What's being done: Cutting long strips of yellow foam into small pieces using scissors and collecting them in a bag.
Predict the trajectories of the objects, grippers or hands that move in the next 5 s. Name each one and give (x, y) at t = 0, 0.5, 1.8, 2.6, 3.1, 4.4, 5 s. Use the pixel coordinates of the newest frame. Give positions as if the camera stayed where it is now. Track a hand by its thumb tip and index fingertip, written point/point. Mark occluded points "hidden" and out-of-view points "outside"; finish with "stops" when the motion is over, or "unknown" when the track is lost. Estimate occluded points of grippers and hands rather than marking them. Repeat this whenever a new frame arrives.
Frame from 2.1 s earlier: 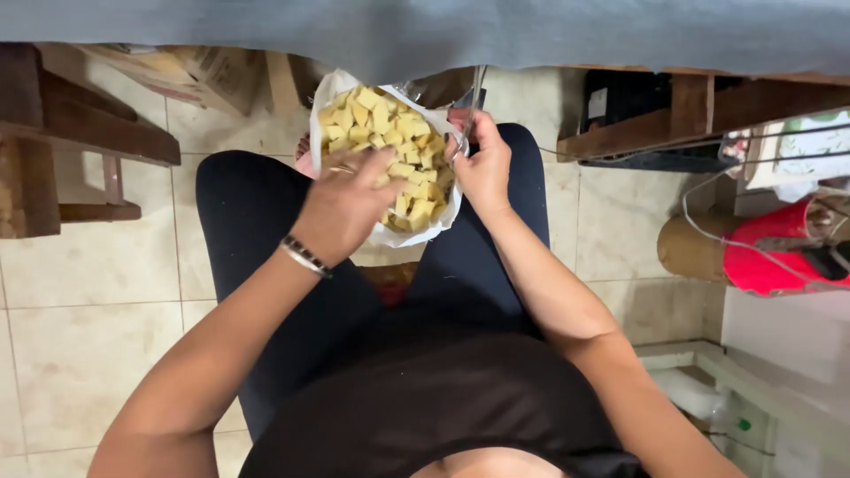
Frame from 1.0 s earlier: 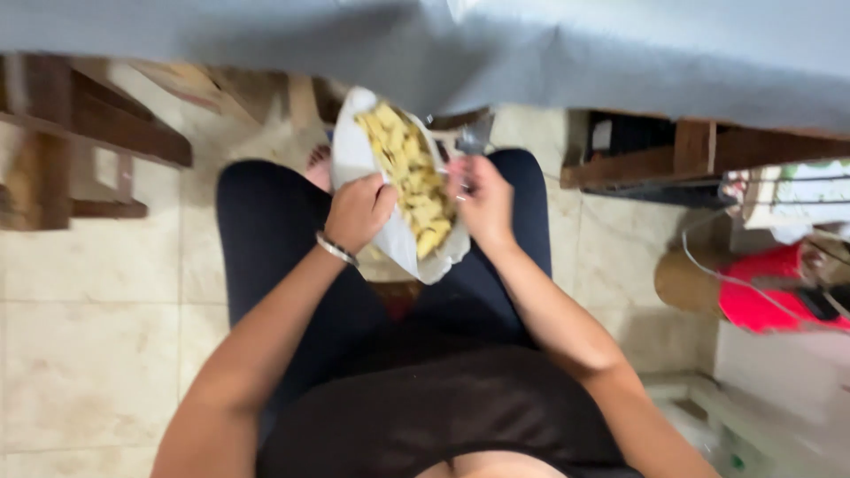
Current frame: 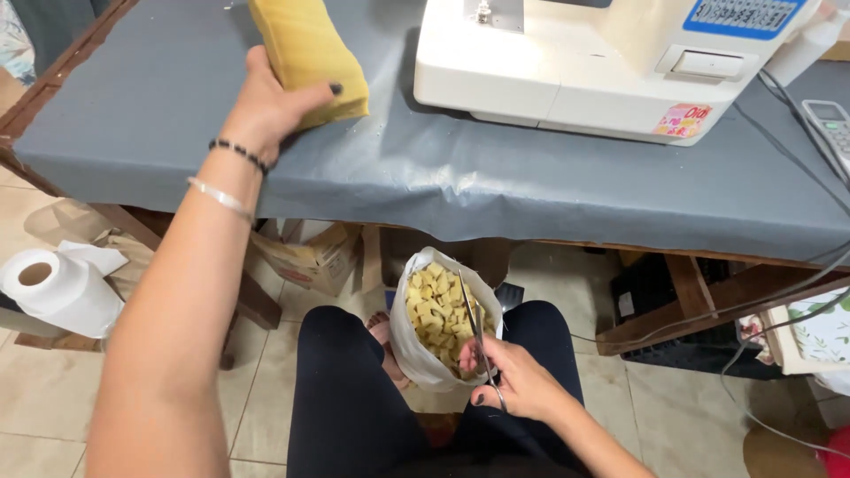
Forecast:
metal scissors: (479, 343) (455, 354) (448, 351) (452, 353) (453, 354) (447, 352) (444, 344)
long yellow foam block: (308, 56) (333, 239) (381, 243) (380, 258) (383, 262) (378, 288) (383, 298)
left hand: (338, 88)/(290, 59) (389, 339)/(367, 294) (418, 332)/(401, 287) (412, 337)/(411, 308) (422, 337)/(413, 304) (414, 312)/(415, 296) (397, 314)/(380, 283)
right hand: (472, 399)/(466, 365) (444, 425)/(451, 339) (437, 405)/(453, 373) (446, 415)/(463, 366) (443, 409)/(463, 385) (443, 406)/(466, 375) (442, 414)/(467, 372)

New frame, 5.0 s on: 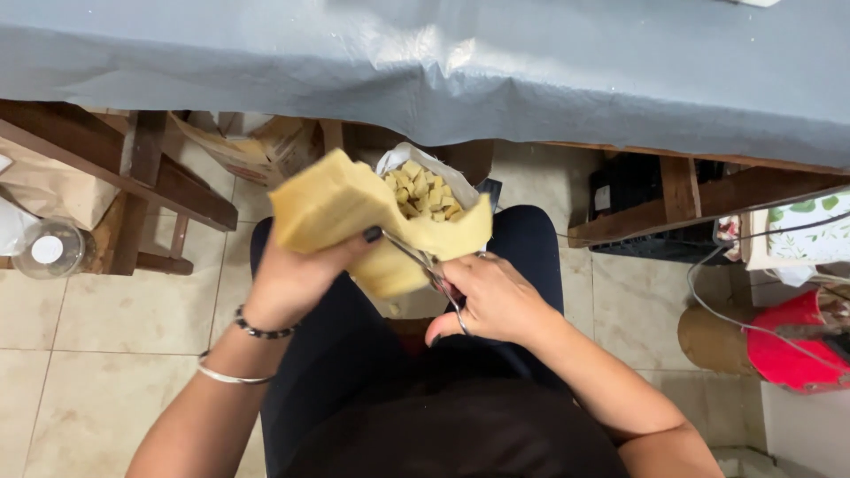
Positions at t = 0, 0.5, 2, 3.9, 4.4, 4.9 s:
metal scissors: (428, 266) (428, 265) (420, 260) (381, 16) (467, 265) (463, 203)
long yellow foam block: (352, 219) (365, 227) (390, 274) (325, 252) (357, 189) (332, 151)
thin yellow foam strip: hidden hidden hidden outside (340, 1) (345, 18)
left hand: (371, 239)/(347, 197) (390, 225)/(385, 197) (395, 246)/(413, 211) (263, 219)/(277, 149) (351, 222)/(336, 124) (422, 288)/(405, 227)
right hand: (426, 344)/(453, 294) (421, 320)/(447, 288) (417, 319)/(440, 296) (318, 38)/outside (433, 295)/(443, 235) (426, 293)/(428, 205)

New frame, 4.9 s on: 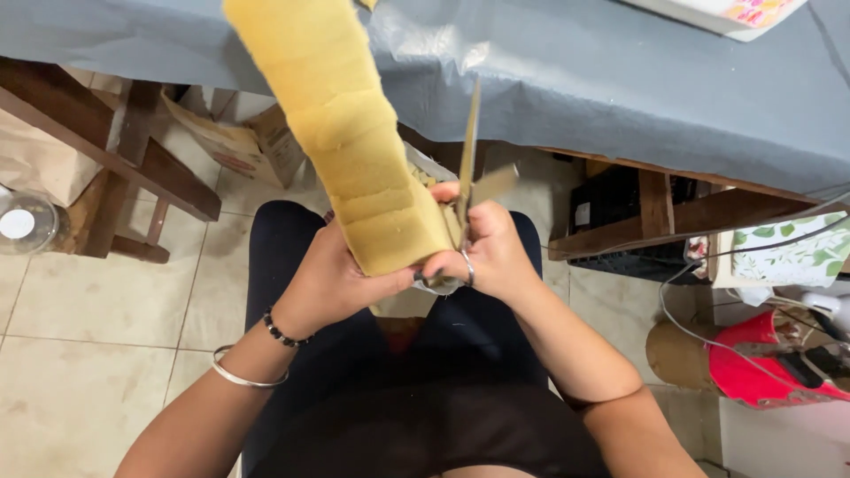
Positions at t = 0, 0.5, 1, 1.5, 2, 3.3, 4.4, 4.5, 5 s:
metal scissors: (466, 193) (440, 266) (425, 259) (429, 257) (424, 271) (421, 276) (404, 276) (399, 271) (411, 264)
long yellow foam block: (343, 133) (308, 134) (305, 136) (309, 143) (301, 150) (319, 171) (317, 202) (308, 197) (324, 186)
left hand: (422, 272)/(408, 213) (380, 243)/(371, 194) (377, 239)/(367, 202) (380, 251)/(376, 199) (383, 257)/(379, 216) (383, 261)/(377, 229) (382, 267)/(377, 239) (382, 262)/(377, 235) (369, 283)/(364, 217)
right hand: (426, 277)/(431, 193) (427, 340)/(432, 256) (416, 320)/(436, 276) (420, 305)/(446, 278) (416, 333)/(429, 279) (419, 333)/(440, 287) (406, 339)/(421, 276) (410, 328)/(423, 273) (424, 310)/(442, 274)

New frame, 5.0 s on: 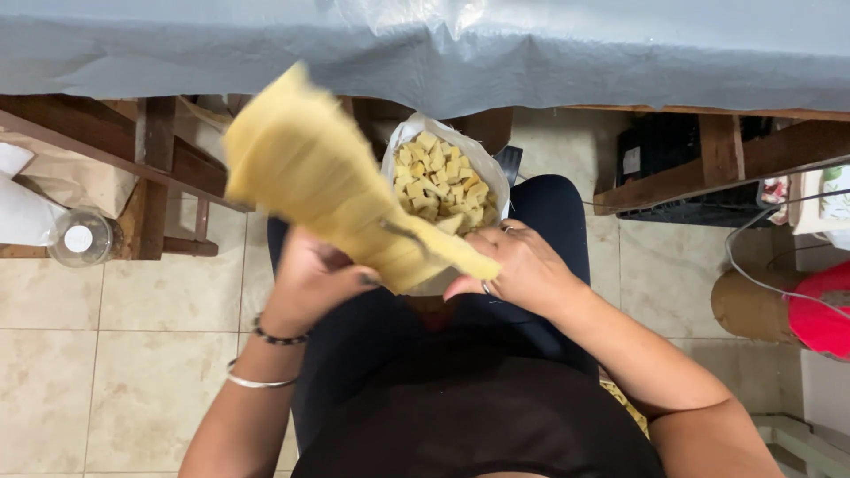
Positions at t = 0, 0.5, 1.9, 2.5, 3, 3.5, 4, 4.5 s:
metal scissors: (432, 250) (424, 254) (422, 253) (421, 234) (427, 259) (433, 250) (430, 241) (404, 218)
long yellow foam block: (325, 183) (332, 211) (360, 222) (363, 210) (377, 231) (378, 234) (403, 252) (385, 258)
left hand: (384, 280)/(372, 210) (378, 233)/(363, 202) (384, 232)/(373, 208) (345, 209)/(333, 161) (364, 205)/(360, 181) (366, 209)/(366, 183) (398, 210)/(394, 178) (405, 226)/(404, 161)
right hand: (449, 297)/(466, 257) (439, 328)/(450, 262) (456, 275)/(456, 267) (453, 266)/(463, 263) (451, 281)/(445, 260) (428, 298)/(452, 261) (425, 292)/(445, 256) (414, 297)/(433, 271)

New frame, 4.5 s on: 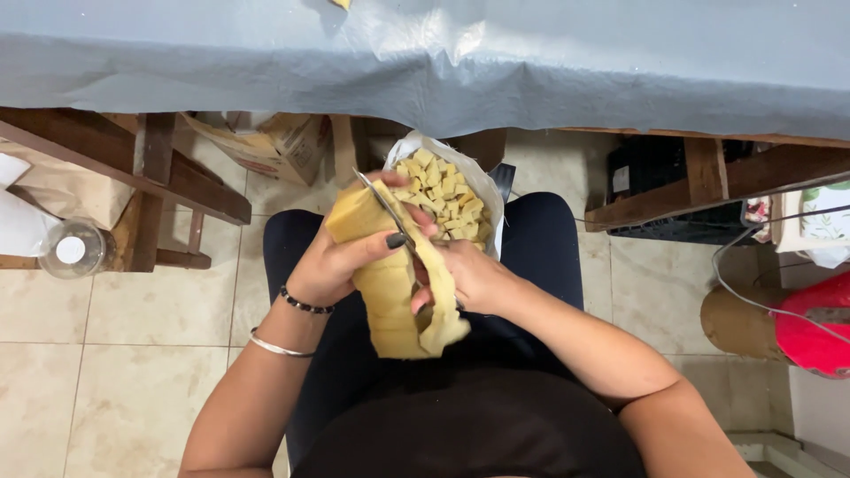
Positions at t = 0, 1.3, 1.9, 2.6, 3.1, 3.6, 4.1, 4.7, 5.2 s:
metal scissors: (402, 232) (506, 250) (470, 244) (471, 216) (483, 261) (443, 279) (433, 264) (439, 275) (431, 269)
long yellow foam block: (385, 272) outside (292, 221) (345, 156) (275, 170) (286, 168) (292, 164) (300, 154) (307, 161)
left hand: (405, 241)/(404, 178) outside (280, 173)/(137, 24) (420, 315)/(395, 206) (382, 283)/(373, 231) (397, 271)/(380, 221) (397, 266)/(377, 217) (389, 262)/(379, 221) (399, 272)/(392, 229)
right hand: (411, 311)/(430, 285) (498, 300)/(500, 288) (464, 337)/(432, 246) (418, 292)/(422, 222) (454, 326)/(457, 243) (446, 343)/(446, 260) (430, 316)/(454, 268) (436, 345)/(439, 270) (424, 322)/(447, 277)

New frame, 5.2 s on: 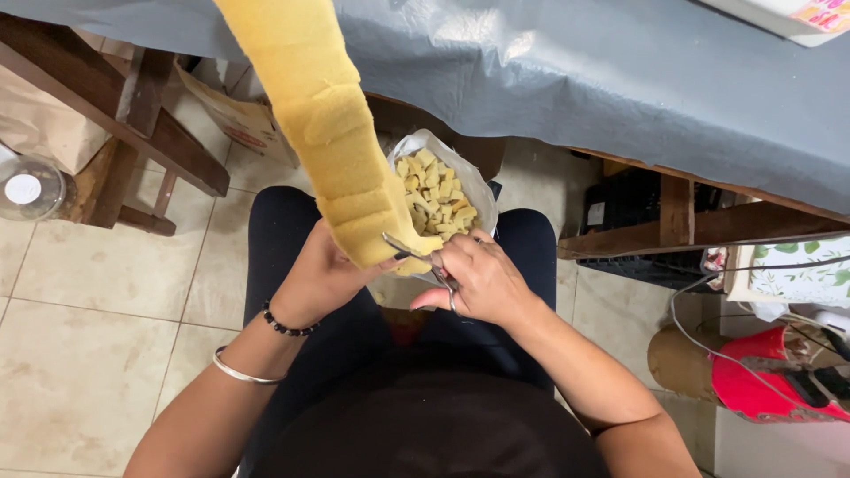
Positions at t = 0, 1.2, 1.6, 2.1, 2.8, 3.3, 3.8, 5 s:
long yellow foam block: (329, 135) (311, 156) (324, 152) (345, 165) (343, 180) (359, 196) (356, 188) (355, 207)
left hand: (401, 261)/(399, 218) (387, 255)/(381, 216) (392, 254)/(389, 219) (403, 262)/(402, 232) (379, 219)/(372, 183) (382, 223)/(380, 206) (378, 217)/(377, 186) (348, 216)/(348, 180)
right hand: (414, 315)/(441, 274) (412, 329)/(438, 280) (417, 324)/(438, 290) (408, 327)/(427, 273) (417, 321)/(442, 276) (415, 341)/(434, 278) (407, 308)/(439, 284) (404, 342)/(419, 254)

